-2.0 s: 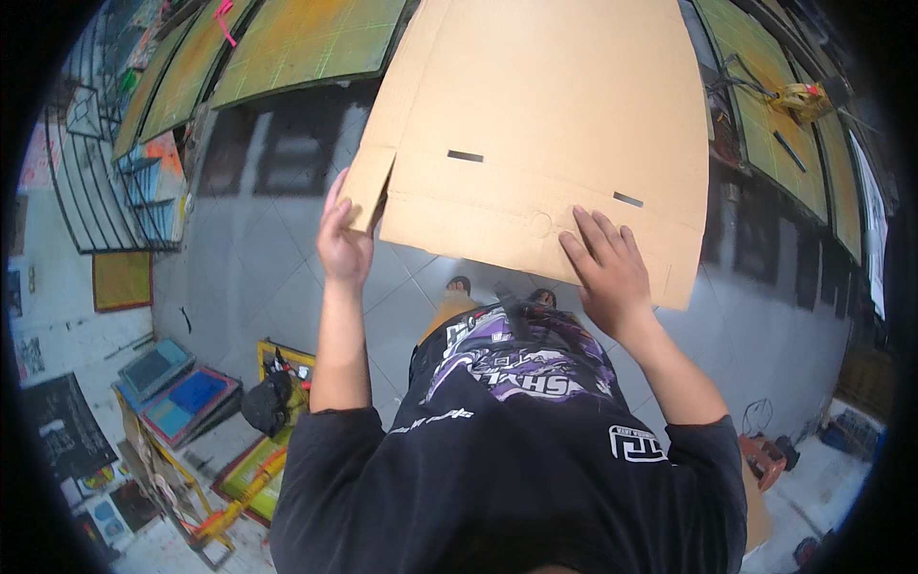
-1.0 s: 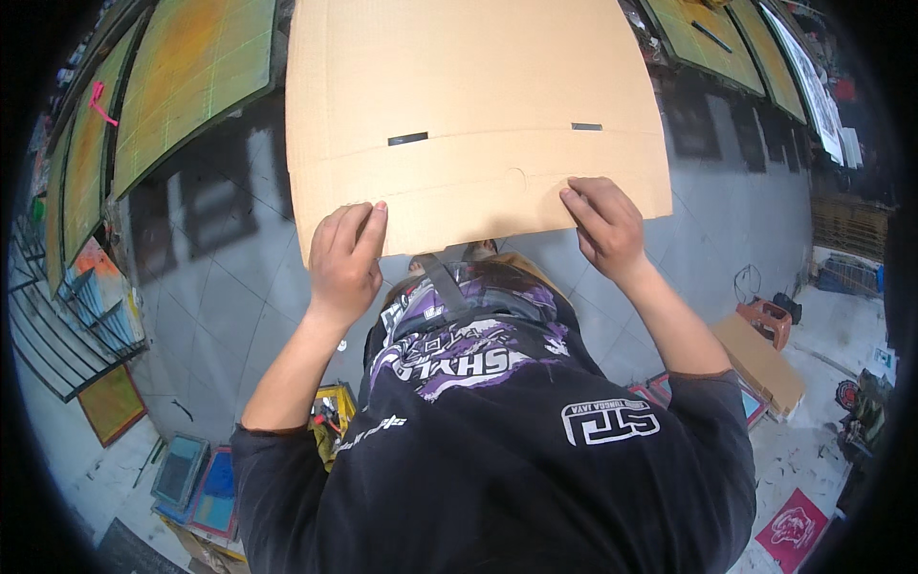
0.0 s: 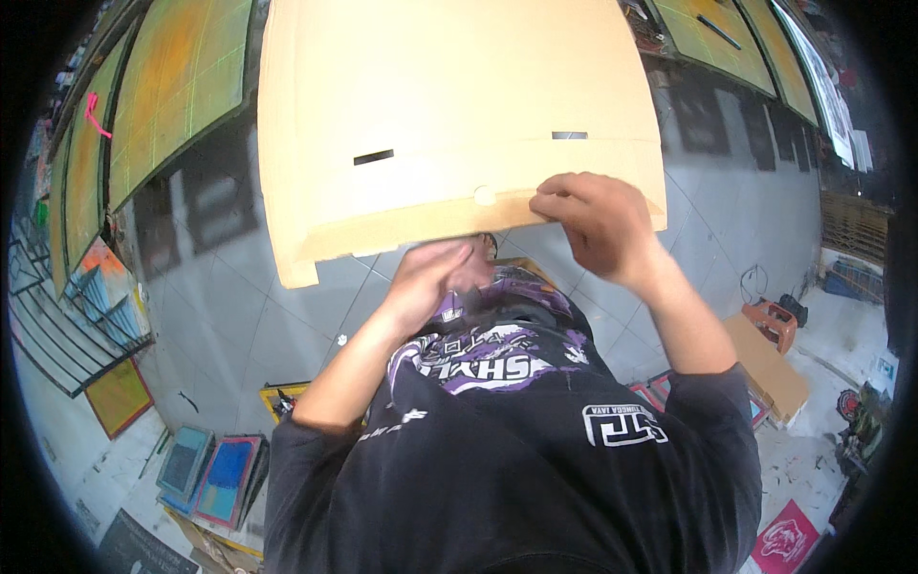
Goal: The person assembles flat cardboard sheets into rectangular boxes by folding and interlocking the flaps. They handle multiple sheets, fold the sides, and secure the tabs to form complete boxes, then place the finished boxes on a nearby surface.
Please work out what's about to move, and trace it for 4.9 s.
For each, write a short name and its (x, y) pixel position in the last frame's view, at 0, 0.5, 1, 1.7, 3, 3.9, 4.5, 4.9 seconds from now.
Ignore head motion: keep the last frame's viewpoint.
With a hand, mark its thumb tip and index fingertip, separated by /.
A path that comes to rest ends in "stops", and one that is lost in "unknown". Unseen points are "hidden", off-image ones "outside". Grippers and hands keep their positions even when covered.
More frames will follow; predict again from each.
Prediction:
brown and white cardboard box blank: (453, 108) (454, 124) (446, 118) (450, 82) (500, 100) (459, 73) (485, 84) (464, 84)
left hand: (462, 254)/(474, 249) (441, 211)/(462, 188) (411, 217)/(394, 208) (420, 218)/(399, 222) (381, 221)/(387, 202) (286, 200)/(275, 180) (422, 200)/(420, 190) (365, 192)/(374, 174)
right hand: (562, 231)/(543, 206) (518, 233)/(483, 176) (529, 217)/(495, 186) (561, 189)/(535, 177) (666, 213)/(646, 174) (654, 222)/(645, 210) (652, 224)/(657, 206) (647, 219)/(653, 207)

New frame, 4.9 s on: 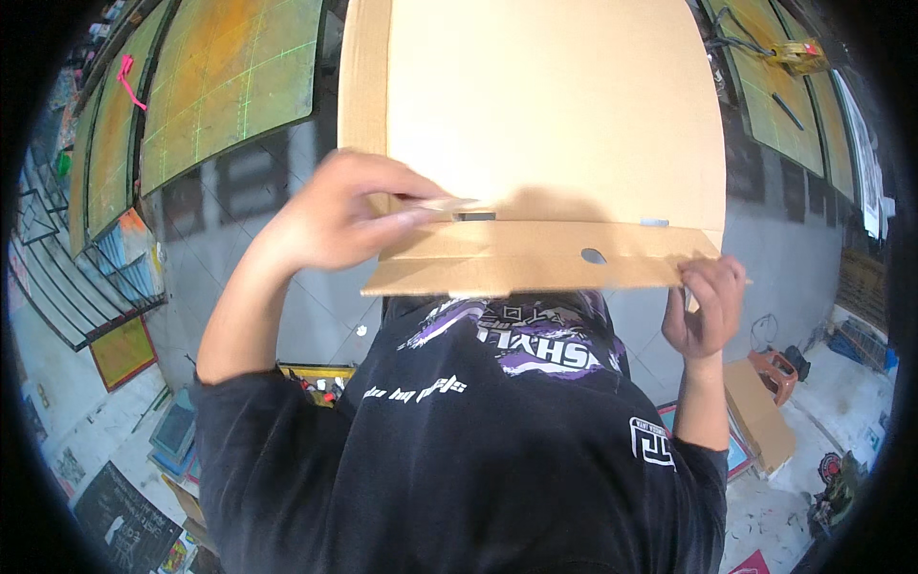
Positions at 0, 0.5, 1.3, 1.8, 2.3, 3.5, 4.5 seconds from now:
brown and white cardboard box blank: (534, 126) (521, 130) (523, 105) (528, 117) (583, 88) (522, 118) (509, 94)
left hand: (424, 221)/(433, 202) (328, 232)/(327, 214) (401, 102)/(447, 158) (394, 283)/(425, 225) (359, 254)/(360, 215) (334, 242)/(336, 224) (327, 255)/(350, 202)
right hand: (679, 277)/(687, 271) (684, 262)/(695, 255) (670, 205)/(674, 181) (697, 253)/(714, 234) (732, 299)/(734, 248) (707, 234)/(698, 222) (702, 222)/(699, 220)

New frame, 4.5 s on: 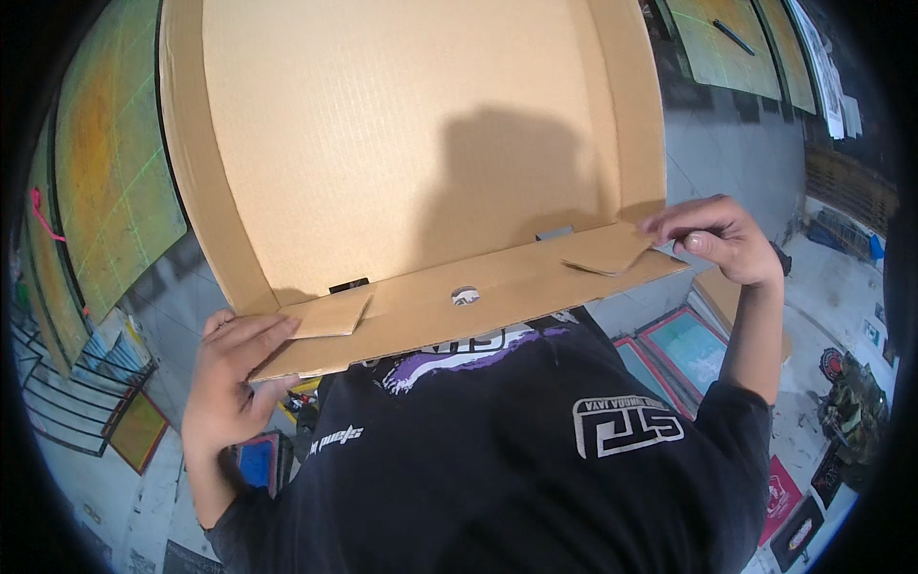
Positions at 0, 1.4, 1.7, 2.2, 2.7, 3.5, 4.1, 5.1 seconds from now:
brown and white cardboard box blank: (416, 151) (432, 145) (427, 136) (418, 151) (393, 161) (386, 174) (412, 128) (415, 156)
left hand: (296, 395)/(291, 327) (314, 315)/(314, 290) (316, 339)/(309, 319) (323, 339)/(312, 304) (330, 324)/(308, 299) (319, 344)/(270, 293) (298, 333)/(292, 302) (307, 309)/(286, 266)
right hand: (669, 242)/(665, 232) (612, 242)/(689, 213) (651, 267)/(663, 216) (616, 246)/(671, 203) (605, 267)/(689, 224) (610, 267)/(697, 234) (569, 255)/(661, 178) (601, 226)/(605, 196)

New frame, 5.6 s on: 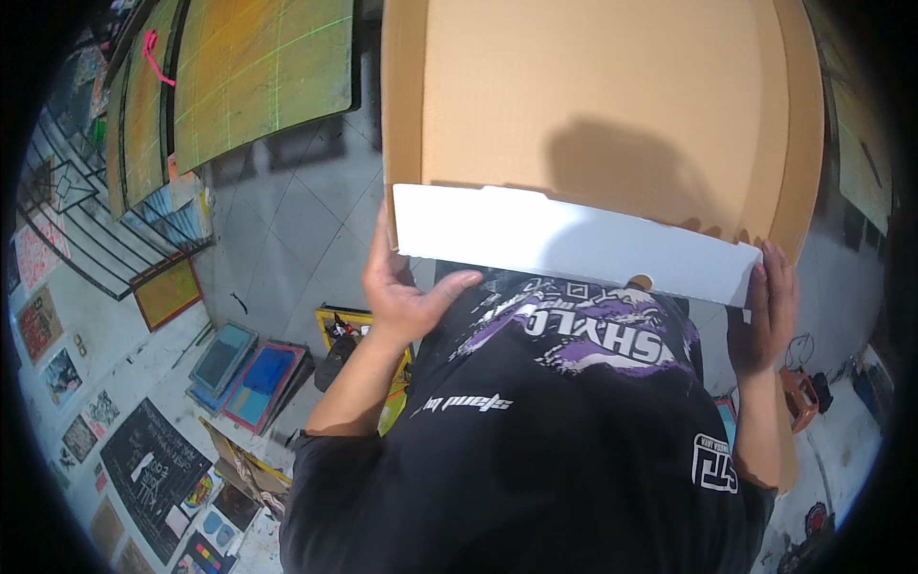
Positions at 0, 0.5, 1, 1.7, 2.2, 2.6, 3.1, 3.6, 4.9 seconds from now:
brown and white cardboard box blank: (602, 132) (596, 128) (593, 130) (591, 157) (608, 197) (629, 121) (652, 39) (661, 108) (622, 154)
left hand: (472, 270)/(386, 186) (485, 270)/(405, 191) (474, 253)/(380, 187) (422, 321)/(392, 252) (394, 287)/(383, 263) (412, 262)/(427, 239) (405, 62)/(395, 8) (422, 62)/(395, 16) (443, 300)/(484, 256)
right hand: (748, 285)/(755, 258) (744, 292)/(765, 282) (733, 311)/(785, 326) (762, 358)/(825, 341) (737, 371)/(773, 356) (824, 328)/(812, 270) (787, 207)/(799, 154) (777, 192)/(806, 155) (757, 316)/(798, 274)

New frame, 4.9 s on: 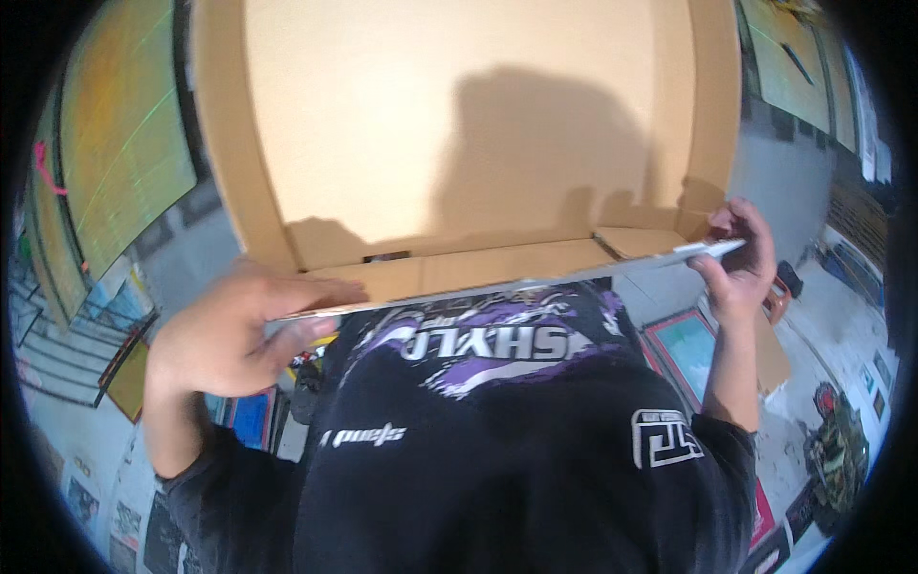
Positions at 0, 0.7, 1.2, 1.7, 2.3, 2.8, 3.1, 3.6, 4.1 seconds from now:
brown and white cardboard box blank: (470, 136) (465, 146) (457, 155) (454, 170) (462, 149) (468, 152) (478, 146) (473, 64) (475, 100)
left hand: (323, 356)/(351, 297) (340, 285)/(352, 247) (363, 309)/(369, 266) (376, 309)/(386, 271) (366, 312)/(389, 259) (357, 323)/(384, 271) (385, 348)/(289, 348) (490, 237)/(507, 217) (496, 266)/(502, 225)
right hand: (688, 260)/(729, 205) (656, 233)/(655, 221) (648, 264)/(634, 244) (644, 277)/(625, 241) (634, 268)/(622, 246) (643, 266)/(622, 241) (649, 267)/(632, 248) (595, 252)/(541, 236) (543, 270)/(490, 251)

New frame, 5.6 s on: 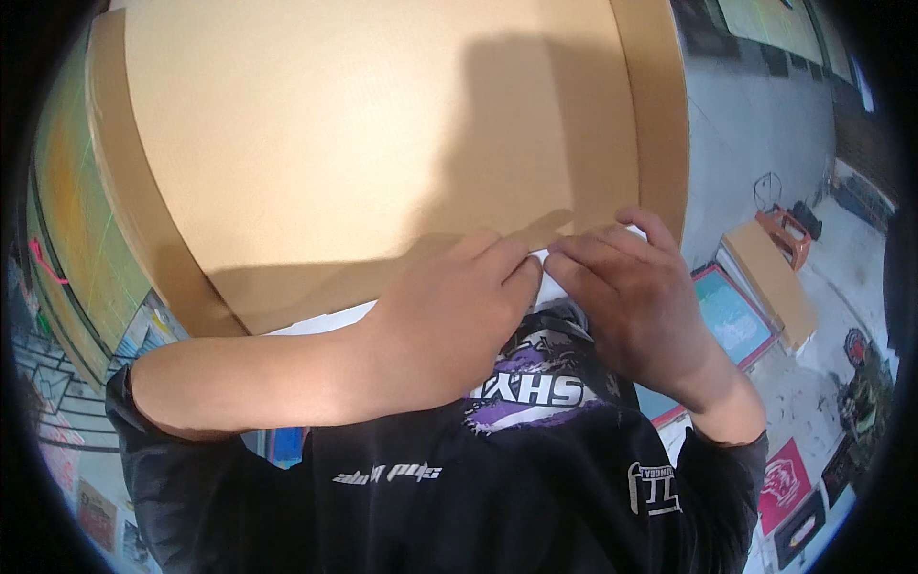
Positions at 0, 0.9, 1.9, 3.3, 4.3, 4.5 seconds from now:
brown and white cardboard box blank: (387, 151) (389, 118) outside outside outside hidden
left hand: (489, 326)/(532, 273) (490, 304)/(543, 265) (79, 148)/(60, 139) (147, 17)/(154, 8) unknown
right hand: (579, 291)/(564, 264) (553, 269)/(552, 236) outside unknown

